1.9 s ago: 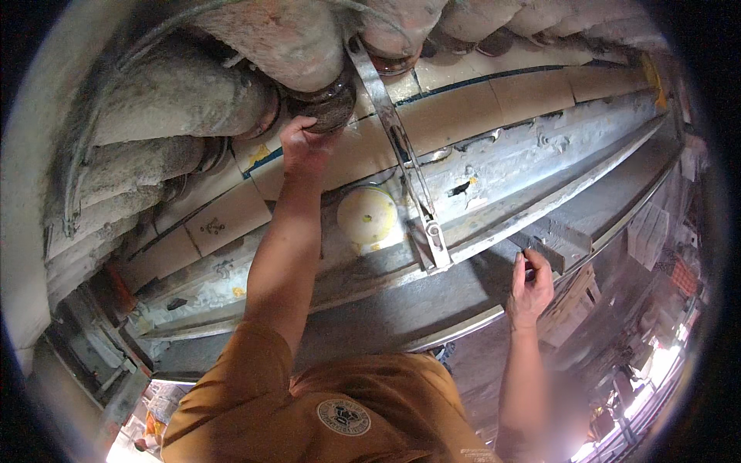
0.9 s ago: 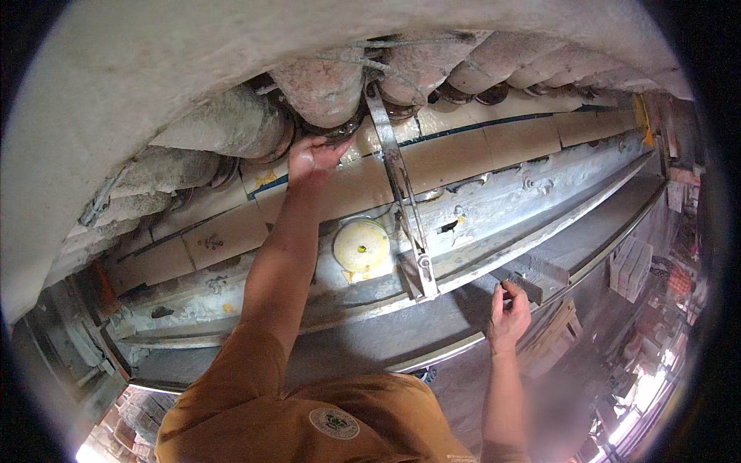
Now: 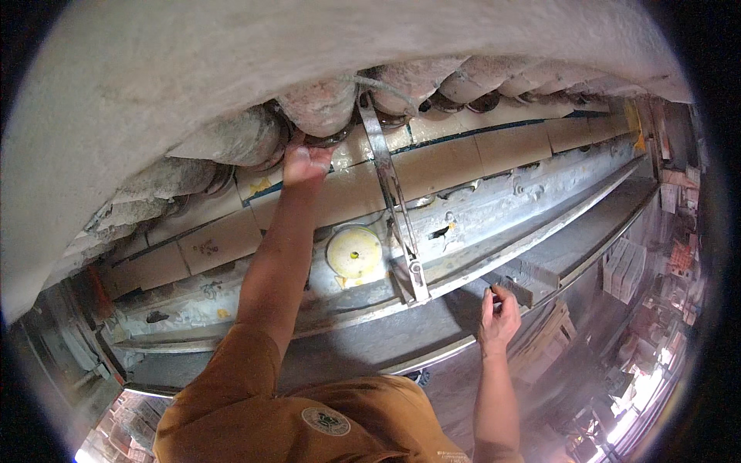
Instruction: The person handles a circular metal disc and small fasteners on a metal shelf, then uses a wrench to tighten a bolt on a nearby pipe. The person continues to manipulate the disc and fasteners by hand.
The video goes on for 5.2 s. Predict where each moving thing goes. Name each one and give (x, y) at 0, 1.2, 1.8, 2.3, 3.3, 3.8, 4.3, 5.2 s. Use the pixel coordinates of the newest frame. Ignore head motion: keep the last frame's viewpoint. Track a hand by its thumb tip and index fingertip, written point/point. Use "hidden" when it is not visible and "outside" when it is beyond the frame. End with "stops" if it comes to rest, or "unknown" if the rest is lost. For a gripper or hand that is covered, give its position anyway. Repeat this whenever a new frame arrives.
left hand: (303, 125)/(310, 111) (311, 126)/(323, 121) (304, 129)/(316, 123) stops
right hand: (490, 293)/(497, 290) (346, 136)/(350, 135) (336, 136)/(341, 133) (333, 144)/(340, 133) (332, 138)/(336, 137) stops

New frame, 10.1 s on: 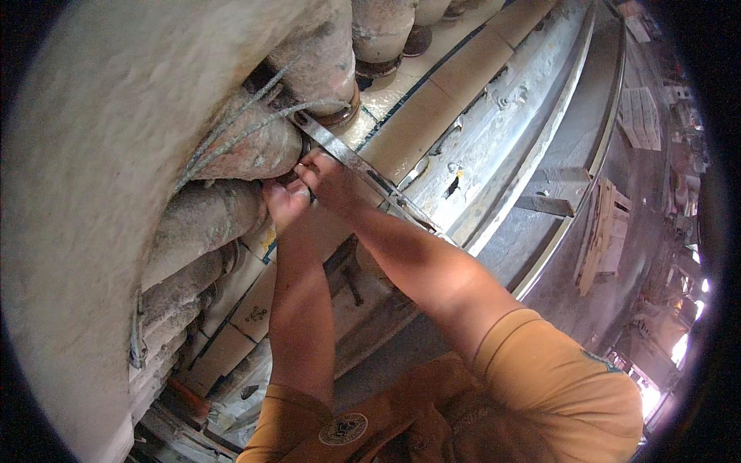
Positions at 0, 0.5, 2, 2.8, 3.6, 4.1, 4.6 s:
small metal wrench: (353, 288) (353, 288) (352, 287) (315, 172) (307, 162) (308, 169) (313, 169)
left hand: (269, 169)/(287, 153) (264, 164)/(279, 152) (265, 164)/(271, 154) (275, 166)/(281, 159) (272, 166)/(279, 155) (292, 170)/(295, 161) (272, 162)/(293, 152)
right hand: (299, 170)/(304, 166) (298, 169)/(305, 162) (353, 294)/(363, 293) (314, 175)/(319, 176) (306, 175)/(304, 168) (296, 175)/(298, 182) (302, 175)/(311, 168)

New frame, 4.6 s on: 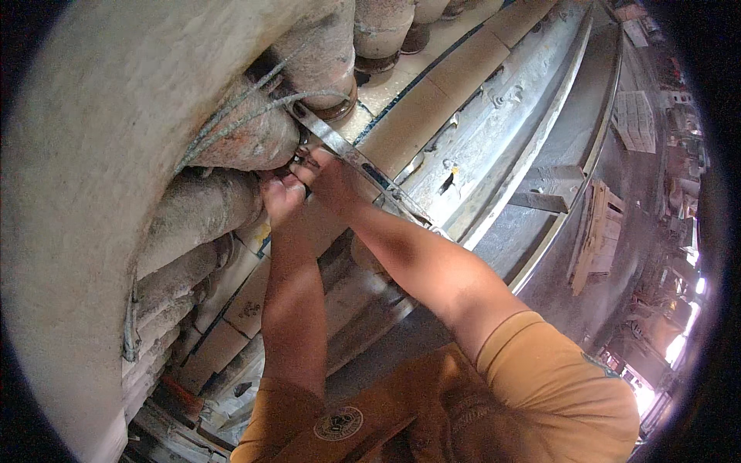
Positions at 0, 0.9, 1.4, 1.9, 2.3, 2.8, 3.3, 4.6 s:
rusty round metal disc with center hole: (284, 169) (283, 170) (288, 169) (285, 169) (286, 170) (286, 168) (288, 173) (308, 187)
small metal wrench: (308, 163) (307, 161) (312, 159) (308, 159) (308, 159) (310, 160) (306, 161) (343, 187)
left hand: (266, 157)/(287, 147) (267, 165)/(273, 152) (269, 162)/(280, 154) (266, 160)/(277, 152) (268, 158)/(279, 148) (264, 163)/(275, 150) (261, 162)/(278, 147) (300, 204)/(304, 196)
right hand: (297, 168)/(305, 162) (297, 164)/(301, 156) (304, 166)/(309, 157) (298, 165)/(304, 153) (301, 165)/(303, 154) (300, 164)/(301, 154) (298, 164)/(302, 151) (322, 197)/(322, 190)

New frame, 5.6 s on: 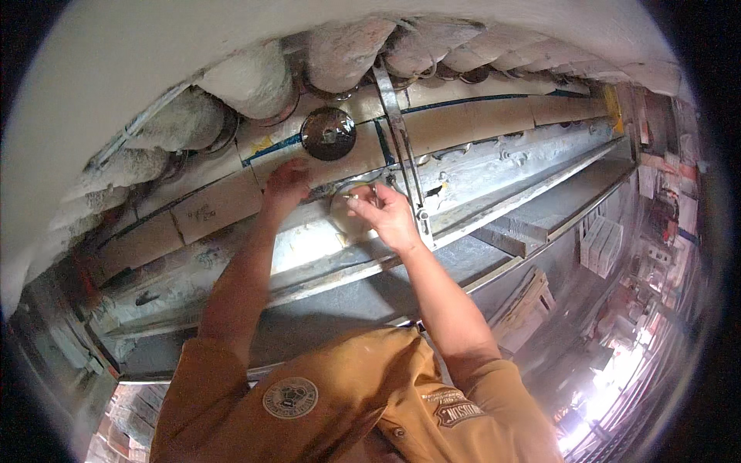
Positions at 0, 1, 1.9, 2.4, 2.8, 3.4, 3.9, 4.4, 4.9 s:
rusty round metal disc with center hole: (329, 133) (329, 133) (329, 133) (329, 133) (326, 132) (348, 201) (380, 246) (383, 250) (390, 254)
small metal wrench: (375, 197) (373, 233) (386, 222) (479, 263) (475, 275) (443, 276) (422, 274) (412, 272) (424, 265)
small metal bolt: (346, 198) (344, 240) (359, 223) (456, 249) (460, 262) (420, 265) (404, 264) (400, 264) (395, 262)
left hand: (308, 174)/(308, 167) (338, 247)/(338, 236) (307, 214)/(302, 205) (309, 160)/(294, 147) (326, 140)/(303, 132) (329, 202)/(333, 192) (359, 258)/(360, 230) (363, 269)/(368, 245) (375, 274)/(368, 238)
right hand: (351, 204)/(351, 196) (349, 242)/(350, 235) (365, 229)/(365, 220) (458, 258)/(462, 250) (460, 272)/(467, 265) (425, 273)/(429, 266) (408, 273)/(412, 262) (407, 277)/(409, 263) (400, 262)/(401, 261)

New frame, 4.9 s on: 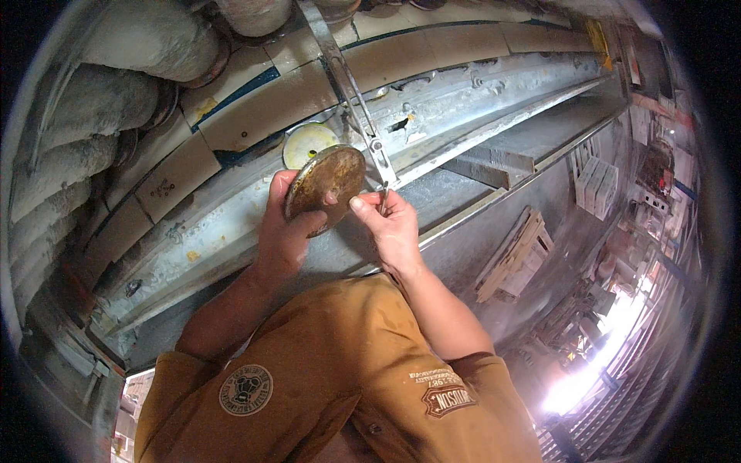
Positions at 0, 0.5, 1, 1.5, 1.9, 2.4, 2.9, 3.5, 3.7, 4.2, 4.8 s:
rusty round metal disc with center hole: (326, 191) (330, 190) (341, 185) (340, 182) (338, 182) (334, 180) (316, 174) (329, 180) (329, 175) (333, 170) (327, 172)
small metal wrench: (383, 204) (392, 207) (397, 198) (373, 206) (372, 201) (376, 190) (368, 197) (374, 205) (370, 202) (357, 215) (383, 188)
small metal bolt: (350, 203) (358, 205) (364, 190) (360, 192) (356, 188) (355, 184) (355, 194) (361, 207) (364, 198) (364, 179) (363, 184)
left hand: (320, 218)/(310, 178) (320, 215)/(312, 175) (333, 217)/(315, 177) (329, 215)/(315, 177) (328, 217)/(312, 180) (324, 215)/(308, 180) (300, 199)/(292, 150) (314, 207)/(311, 159) (314, 205)/(306, 155) (327, 204)/(306, 167) (318, 204)/(301, 164)
right hand: (354, 202)/(357, 202) (364, 211)/(364, 203) (376, 198)/(372, 195) (374, 214)/(376, 198) (359, 202)/(365, 193) (358, 187)/(354, 198) (371, 202)/(368, 200) (369, 212)/(380, 214) (369, 202)/(368, 217) (377, 182)/(358, 207) (363, 193)/(378, 199)

